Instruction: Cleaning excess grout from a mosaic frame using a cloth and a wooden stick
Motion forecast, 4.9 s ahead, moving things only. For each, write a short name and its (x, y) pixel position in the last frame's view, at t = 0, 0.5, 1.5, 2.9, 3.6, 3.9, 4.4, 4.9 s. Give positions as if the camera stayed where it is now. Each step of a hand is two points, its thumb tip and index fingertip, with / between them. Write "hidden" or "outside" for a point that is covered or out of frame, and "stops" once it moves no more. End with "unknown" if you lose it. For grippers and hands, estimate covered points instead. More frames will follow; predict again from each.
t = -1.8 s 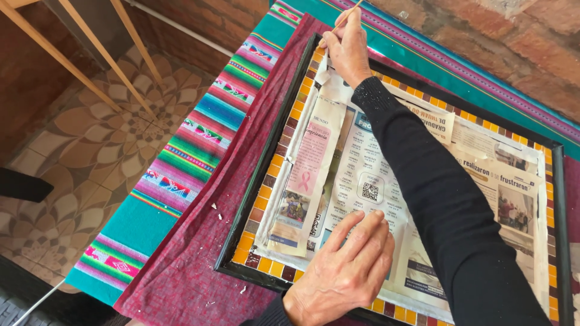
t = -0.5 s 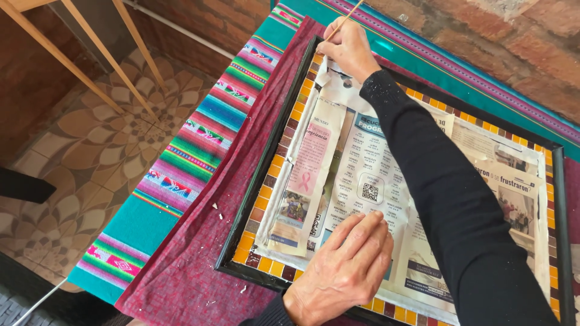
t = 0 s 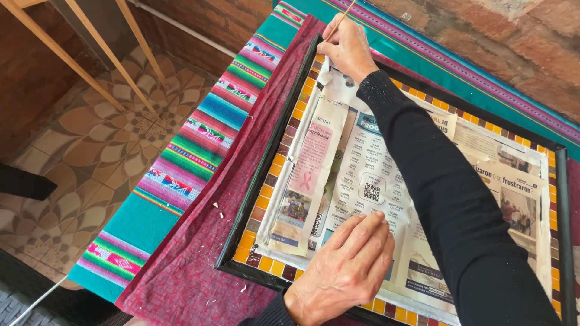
right hand: (317, 44)/(328, 51) (317, 42)/(327, 39) stops

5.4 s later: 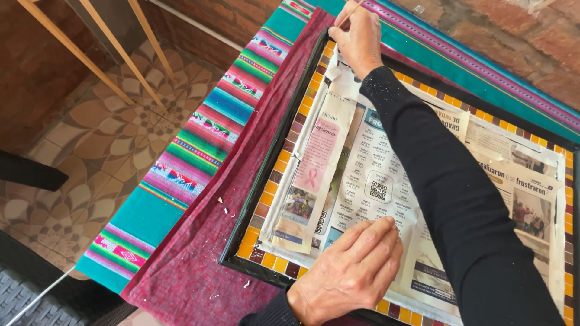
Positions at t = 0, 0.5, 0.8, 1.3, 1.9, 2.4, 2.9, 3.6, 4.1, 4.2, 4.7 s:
thin wooden stick: (353, 10) (418, 68) (397, 108) (376, 131) (332, 103) (335, 81) (331, 63) (332, 61) (335, 55) (332, 58) (330, 61)
left hand: (398, 255)/(402, 244) (343, 202)/(318, 174) (350, 207)/(341, 220) (403, 289)/(404, 278) (398, 285)/(402, 275) (401, 286)/(403, 273) (406, 281)/(406, 271) stops
right hand: (329, 28)/(338, 29) (330, 132)/(340, 138) (343, 206)/(347, 198) (289, 187)/(281, 185) (283, 151)/(280, 153) (300, 114)/(297, 116) (309, 91)/(307, 95) (305, 91)/(303, 96) (314, 73)/(314, 82) (307, 84)/(307, 91) (303, 89)/(303, 95)

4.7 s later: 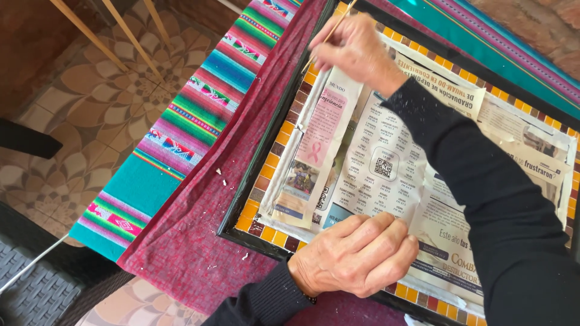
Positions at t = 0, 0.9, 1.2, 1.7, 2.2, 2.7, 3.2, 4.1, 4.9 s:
thin wooden stick: (343, 17) (329, 34) (343, 20) (346, 21) (347, 18) outside outside outside outside
right hand: (310, 50)/(311, 56) (302, 65)/(303, 71) (313, 51)/(314, 57) (313, 54)/(313, 60) (317, 51)/(315, 57) (334, 17)/(335, 21) (326, 24)/(326, 27) (331, 16)/(329, 22) (328, 23)/(328, 28)

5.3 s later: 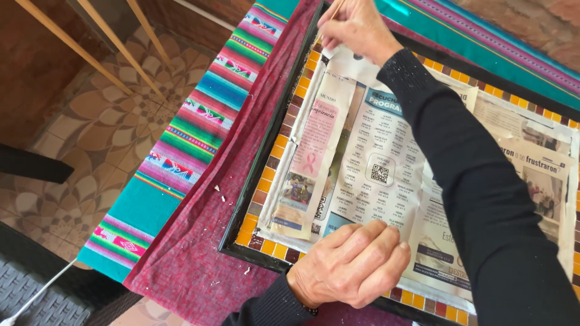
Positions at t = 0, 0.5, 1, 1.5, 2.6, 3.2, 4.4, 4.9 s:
thin wooden stick: (336, 11) outside outside outside outside outside (456, 6) (544, 41)
left hand: (402, 256)/(405, 248) (402, 258)/(406, 247) (407, 254)/(409, 247) (405, 255)/(409, 248) (404, 259)/(408, 248) (410, 262)/(413, 252) (401, 258)/(404, 250) (376, 242)/(379, 243)
right hand: (321, 27)/(321, 31) (329, 11)/(329, 12) outside (323, 14)/(326, 19) (332, 14)/(328, 19) (334, 19)/(332, 29) (407, 23)/(407, 27) (473, 56)/(474, 60)

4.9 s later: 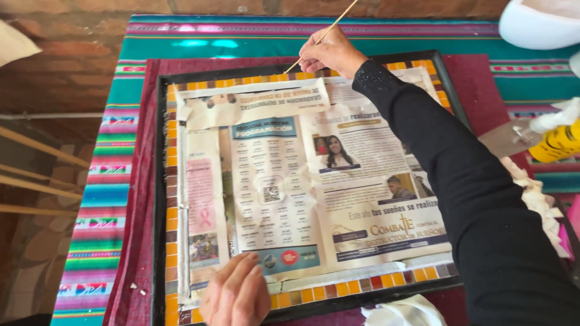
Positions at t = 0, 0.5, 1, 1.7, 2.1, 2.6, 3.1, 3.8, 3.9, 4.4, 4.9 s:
thin wooden stick: (337, 21) (395, 20) (438, 36) outside (527, 305) (447, 323) (540, 318) outside outside outside outside
white cloth: (404, 313) (404, 313) (404, 313) (404, 313) outside outside outside outside stops
left hand: (258, 268)/(260, 268) (237, 265)/(243, 268) (223, 260)/(225, 266) (419, 308)/(409, 301) outside outside outside outside outside outside/(396, 324) outside
right hand: (298, 56)/(301, 59) (360, 47)/(363, 50) (425, 39)/(424, 44) (446, 310)/(443, 304) (437, 301)/(442, 296) (374, 310)/(386, 311) (448, 294)/(466, 301) (559, 281)/(573, 286) (558, 282)/(572, 285) (545, 274)/(569, 281) (543, 242)/(558, 250)

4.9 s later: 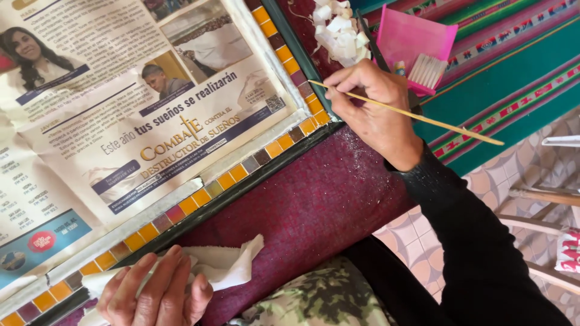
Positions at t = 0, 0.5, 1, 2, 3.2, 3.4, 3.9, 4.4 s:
thin wooden stick: (403, 112) (458, 129) (456, 115) (446, 112) (308, 180) (287, 187) (337, 166) (305, 189)
white cloth: (179, 270) (179, 269) (179, 270) (178, 271) (158, 284) (156, 281) (149, 281) (167, 278)
left hand: (203, 280)/(190, 259) (204, 280)/(190, 261) (202, 280)/(189, 261) (197, 276)/(190, 259) (178, 290)/(177, 275) (172, 293)/(171, 275) (179, 288)/(175, 277) (195, 277)/(189, 276)
right hand: (329, 89)/(342, 93) (353, 115)/(366, 118) (348, 121)/(357, 121) (348, 121)/(355, 119) (217, 208)/(229, 207) (209, 212)/(218, 207) (265, 184)/(276, 176) (240, 201)/(248, 196)

